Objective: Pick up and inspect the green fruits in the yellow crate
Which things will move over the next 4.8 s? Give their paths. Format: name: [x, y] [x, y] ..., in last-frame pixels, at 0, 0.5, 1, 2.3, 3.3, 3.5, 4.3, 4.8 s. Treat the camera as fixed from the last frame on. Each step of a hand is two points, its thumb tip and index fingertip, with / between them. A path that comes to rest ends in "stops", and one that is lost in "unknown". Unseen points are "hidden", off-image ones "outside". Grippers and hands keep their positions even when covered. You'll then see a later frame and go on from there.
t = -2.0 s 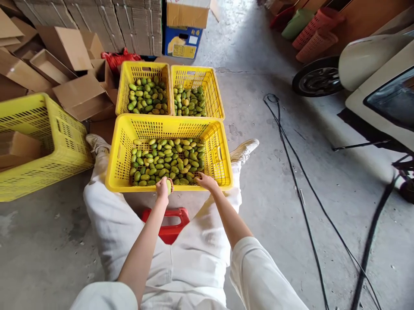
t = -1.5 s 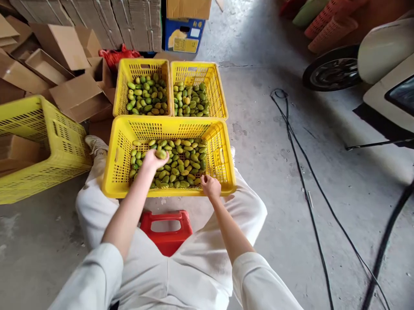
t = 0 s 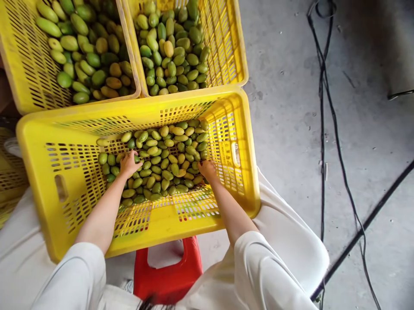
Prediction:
oblong yellow-green mango: hidden hidden hidden [131, 203] [146, 239] [145, 234] [144, 238] [142, 229]
small green mango: hidden hidden hidden [194, 191] [189, 221] [184, 223] [182, 221] [182, 216]
left hand: [142, 162]/[139, 156] [138, 161]/[138, 161] [133, 179]/[127, 169] [130, 194]/[133, 190] [148, 229]/[149, 223] [134, 224]/[150, 222] [146, 236]/[136, 222] [135, 226]/[137, 217]
right hand: [198, 163]/[199, 166] [187, 173]/[189, 167] [190, 170]/[192, 163] [189, 179]/[190, 179] [194, 213]/[185, 207] [185, 221]/[182, 205] [181, 223]/[178, 204] [186, 215]/[177, 200]

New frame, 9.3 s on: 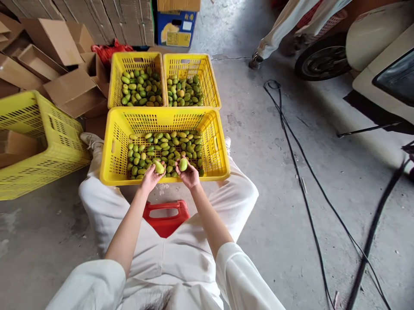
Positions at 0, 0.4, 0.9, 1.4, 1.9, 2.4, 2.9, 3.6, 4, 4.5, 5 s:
right hand: [186, 162]/[183, 154] [182, 165]/[183, 161] [185, 163]/[182, 155] [183, 162]/[184, 157] [183, 161]/[183, 161] [185, 160]/[186, 163] [184, 162]/[182, 155] [184, 162]/[184, 155] [184, 162]/[184, 157] [182, 163]/[182, 159] [182, 162]/[181, 159]

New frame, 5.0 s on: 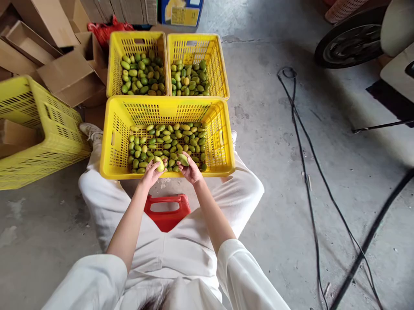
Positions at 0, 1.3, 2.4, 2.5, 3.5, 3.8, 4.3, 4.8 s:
oblong yellow-green mango: [158, 164] [154, 170] [153, 169] [150, 168] [156, 164] [157, 169] [150, 169] [160, 165]
small green mango: [184, 160] [187, 166] [188, 161] [186, 160] [188, 161] [190, 166] [193, 169] [186, 162]
left hand: [161, 162]/[159, 160] [159, 159]/[154, 166] [152, 154]/[153, 164] [143, 153]/[150, 164] [146, 154]/[154, 159] [158, 158]/[156, 162] [149, 153]/[152, 167] [159, 155]/[159, 158]
right hand: [185, 157]/[184, 153] [186, 159]/[188, 159] [193, 153]/[189, 155] [191, 154]/[188, 154] [195, 152]/[190, 155] [187, 157]/[188, 157] [191, 154]/[193, 166] [187, 159]/[187, 154]

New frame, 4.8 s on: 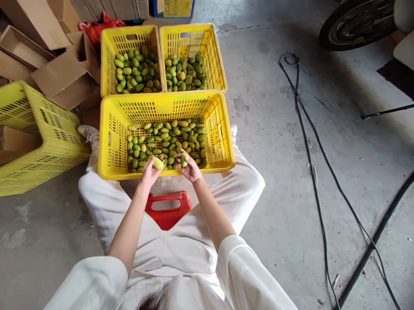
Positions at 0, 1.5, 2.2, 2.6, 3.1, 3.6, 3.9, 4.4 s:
small green mango: [184, 159] [180, 159] [190, 167] [184, 159] [188, 163] [192, 163] [184, 157] [192, 164]
left hand: [156, 154]/[156, 157] [159, 156]/[156, 157] [163, 159]/[158, 163] [156, 155]/[161, 159] [164, 156]/[159, 160] [162, 151]/[162, 161] [156, 158]/[159, 155] [153, 155]/[154, 158]
right hand: [184, 157]/[184, 152] [181, 157]/[180, 155] [189, 150]/[190, 163] [191, 152]/[187, 151] [185, 156]/[188, 157] [194, 151]/[191, 156] [187, 153]/[187, 151] [192, 151]/[192, 159]

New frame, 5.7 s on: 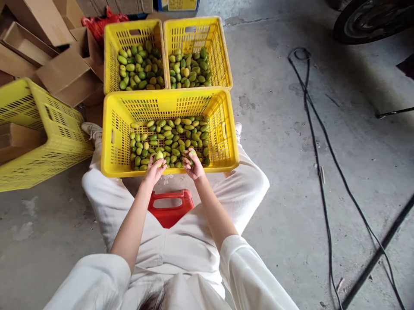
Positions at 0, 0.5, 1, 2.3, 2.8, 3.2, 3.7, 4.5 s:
oblong yellow-green mango: [158, 157] [163, 158] [158, 163] [164, 160] [167, 161] [154, 161] [152, 162] [157, 163]
left hand: [165, 157]/[159, 154] [158, 155]/[158, 154] [158, 154]/[158, 156] [164, 164]/[162, 153] [169, 166]/[166, 154] [147, 153]/[159, 156] [141, 152]/[156, 157] [146, 151]/[162, 160]
right hand: [189, 151]/[191, 151] [190, 151]/[189, 149] [193, 149]/[191, 153] [186, 157]/[187, 146] [201, 146]/[193, 153] [201, 145]/[192, 146] [191, 150]/[191, 143] [201, 148]/[192, 150]

